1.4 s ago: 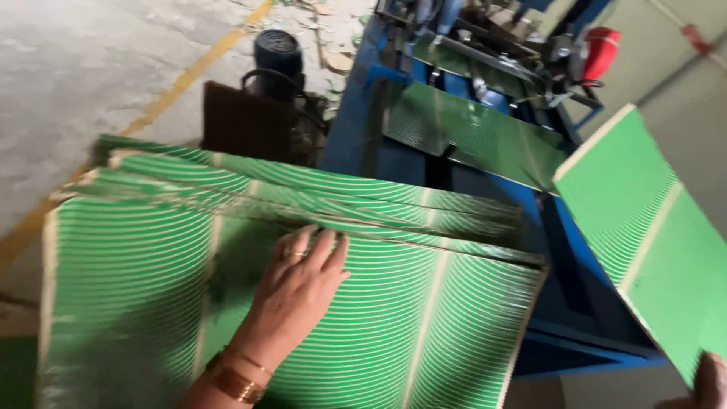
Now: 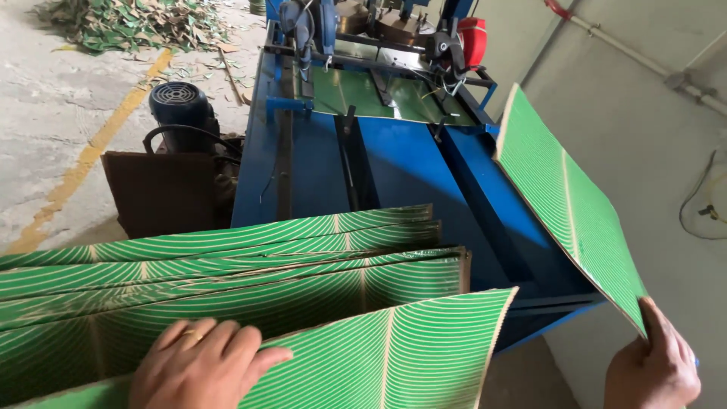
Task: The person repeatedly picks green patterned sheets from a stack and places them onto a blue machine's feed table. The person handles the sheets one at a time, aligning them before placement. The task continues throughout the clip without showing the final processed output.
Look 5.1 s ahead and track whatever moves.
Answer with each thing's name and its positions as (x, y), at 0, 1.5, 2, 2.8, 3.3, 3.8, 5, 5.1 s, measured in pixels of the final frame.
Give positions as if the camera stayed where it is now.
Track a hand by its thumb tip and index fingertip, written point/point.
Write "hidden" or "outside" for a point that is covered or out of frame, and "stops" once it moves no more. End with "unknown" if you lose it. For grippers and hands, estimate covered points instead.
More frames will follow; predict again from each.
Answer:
green leaf-patterned sheet: (565, 210) (430, 193) (414, 197) (389, 111) stops
green leaf-patterned sheet: (307, 369) (303, 335) (306, 332) (295, 327) (425, 275) (557, 221) (482, 268) (487, 274)
green leaf-patterned sheet: hidden hidden hidden hidden outside outside (259, 369) (259, 369)
left hand: (274, 356)/(234, 361) (229, 332)/(202, 305) (229, 328)/(205, 303) (235, 252)/(223, 250) (219, 273)/(221, 240) (251, 319)/(237, 301) (234, 327)/(211, 314) (236, 331)/(211, 321)
right hand: (656, 346)/(646, 313) (447, 242)/(438, 218) (435, 255)/(429, 233) (348, 403)/(337, 397) (495, 319)/(483, 299) (602, 330)/(615, 303) (562, 364)/(544, 320) (571, 366)/(552, 320)

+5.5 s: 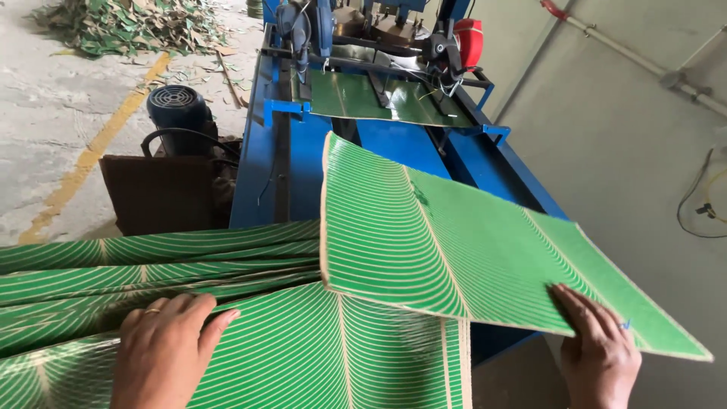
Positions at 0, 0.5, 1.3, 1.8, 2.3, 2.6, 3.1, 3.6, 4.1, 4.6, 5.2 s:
green leaf-patterned sheet: (483, 250) (458, 166) (414, 185) (380, 103) stops
green leaf-patterned sheet: (256, 358) (273, 337) (310, 324) (278, 319) (285, 340) (367, 281) (506, 223) (439, 288) (447, 272) (446, 278) (452, 267)
green leaf-patterned sheet: hidden hidden hidden hidden hidden outside outside (243, 381) (274, 373) (261, 391) (265, 375)
left hand: (234, 315)/(206, 310) (236, 320)/(216, 307) (239, 320)/(217, 308) (211, 277)/(182, 282) (284, 269)/(269, 256) (229, 288)/(221, 249) (250, 316)/(236, 295) (271, 318)/(251, 315) (253, 318)/(231, 325) (236, 318)/(215, 322) (239, 323)/(216, 316)
right hand: (580, 330)/(559, 284) (500, 175)/(483, 168) (444, 233)/(437, 207) (417, 347)/(424, 316) unknown

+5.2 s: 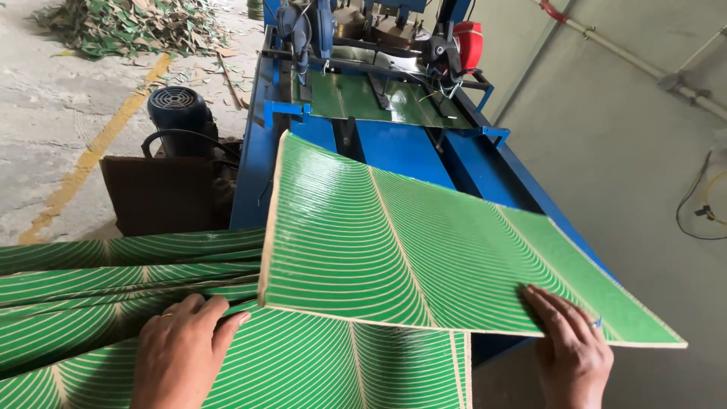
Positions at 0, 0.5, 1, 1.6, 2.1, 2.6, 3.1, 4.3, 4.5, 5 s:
green leaf-patterned sheet: (449, 250) (447, 159) (409, 173) (379, 107) stops
green leaf-patterned sheet: (267, 364) (279, 338) (289, 326) (312, 328) (302, 327) (299, 328) (468, 242) (481, 283) (485, 286) (490, 299)
green leaf-patterned sheet: hidden hidden hidden hidden hidden hidden (213, 398) (288, 379) (286, 383) (257, 367)
left hand: (242, 314)/(219, 308) (242, 318)/(219, 311) (241, 322)/(221, 305) (237, 315)/(212, 309) (256, 252)/(247, 255) (249, 252)/(245, 247) (210, 294)/(209, 273) (262, 346)/(245, 341) (250, 355)/(230, 357) (210, 322)/(184, 337)
right hand: (552, 326)/(530, 287) (486, 176)/(470, 166) (446, 208)/(426, 192) (485, 260)/(495, 230) (364, 393)/(357, 379) (365, 394)/(353, 380) (533, 303)/(534, 282) (571, 360)/(550, 317) (576, 366)/(552, 320) (564, 361)/(542, 319)

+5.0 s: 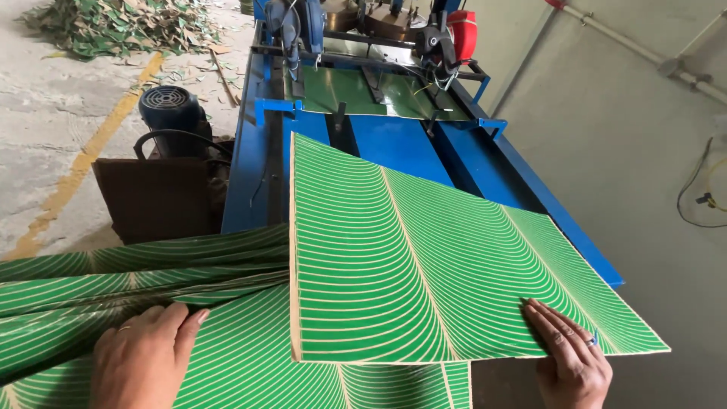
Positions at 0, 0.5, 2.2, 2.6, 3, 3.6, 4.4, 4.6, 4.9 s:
green leaf-patterned sheet: (449, 267) (450, 174) (369, 104) stops
green leaf-patterned sheet: (250, 358) (276, 340) (306, 303) (377, 275) (431, 267) (540, 251) (532, 251) (529, 244) (482, 265)
green leaf-patterned sheet: hidden hidden hidden (247, 358) (247, 358) (247, 358) (278, 356) (272, 359) (250, 348)
left hand: (201, 314)/(177, 330) (203, 318)/(183, 325) (220, 243)/(210, 252) (180, 255)/(176, 230) (242, 299)/(223, 275) (248, 294)/(223, 284) (257, 330)/(214, 333) (249, 322)/(212, 325) (217, 304)/(192, 313)
right hand: (553, 344)/(530, 303) (524, 205)/(505, 189) (347, 389)/(339, 380) (455, 323)/(435, 305) unknown

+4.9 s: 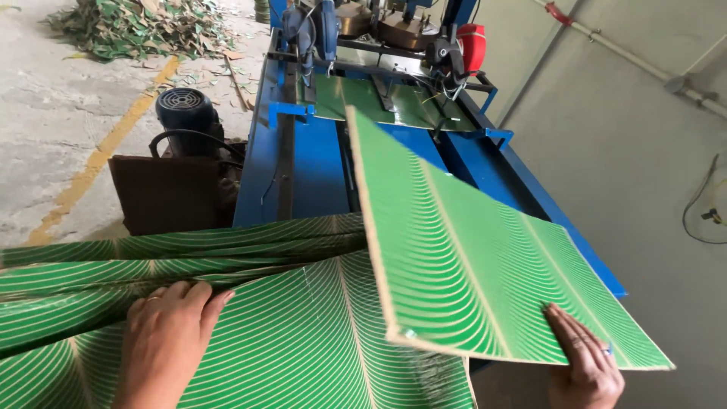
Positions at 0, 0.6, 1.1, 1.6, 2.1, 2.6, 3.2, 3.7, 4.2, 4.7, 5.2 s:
green leaf-patterned sheet: (488, 261) (448, 237) (450, 159) (411, 176) (382, 110) stops
green leaf-patterned sheet: (256, 341) (252, 351) (282, 328) (291, 322) (294, 319) (305, 311) (474, 246) (514, 247) (448, 276) (441, 272) (429, 266)
green leaf-patterned sheet: hidden hidden hidden hidden hidden hidden (215, 375) (243, 374) (254, 380) (249, 370) (253, 363)
left hand: (227, 293)/(202, 302) (223, 307)/(201, 306) (222, 313)/(200, 309) (227, 318)/(208, 306) (219, 303)/(194, 306) (232, 255)/(226, 251) (228, 303)/(224, 274) (256, 311)/(226, 311) (268, 317)/(241, 321) (237, 311)/(203, 311) (240, 311)/(209, 316)
right hand: (574, 351)/(556, 307) (549, 288)/(531, 258) (478, 164)/(457, 155) (440, 213)/(423, 197) (472, 249)/(475, 221) (337, 396)/(333, 389) (530, 323)/(525, 289) (582, 331)/(568, 309) (527, 327)/(519, 306) (521, 332)/(504, 307) (519, 338)/(498, 307)

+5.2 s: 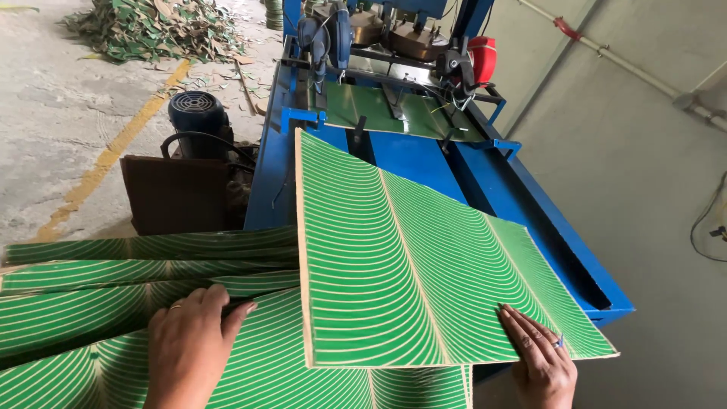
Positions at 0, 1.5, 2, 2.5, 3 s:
green leaf-patterned sheet: (437, 267) (425, 178) (431, 202) (464, 204) (464, 204)
green leaf-patterned sheet: (261, 358) (291, 342) (312, 335) (312, 306) (336, 296)
left hand: (251, 305)/(220, 310) (242, 315)/(219, 313) (247, 311)/(219, 314) (215, 243)/(198, 256) (193, 264)/(188, 247)
right hand: (526, 341)/(506, 309) (443, 203)/(430, 193) (449, 257)/(440, 239) (353, 395)/(351, 385) (419, 348)/(406, 330)

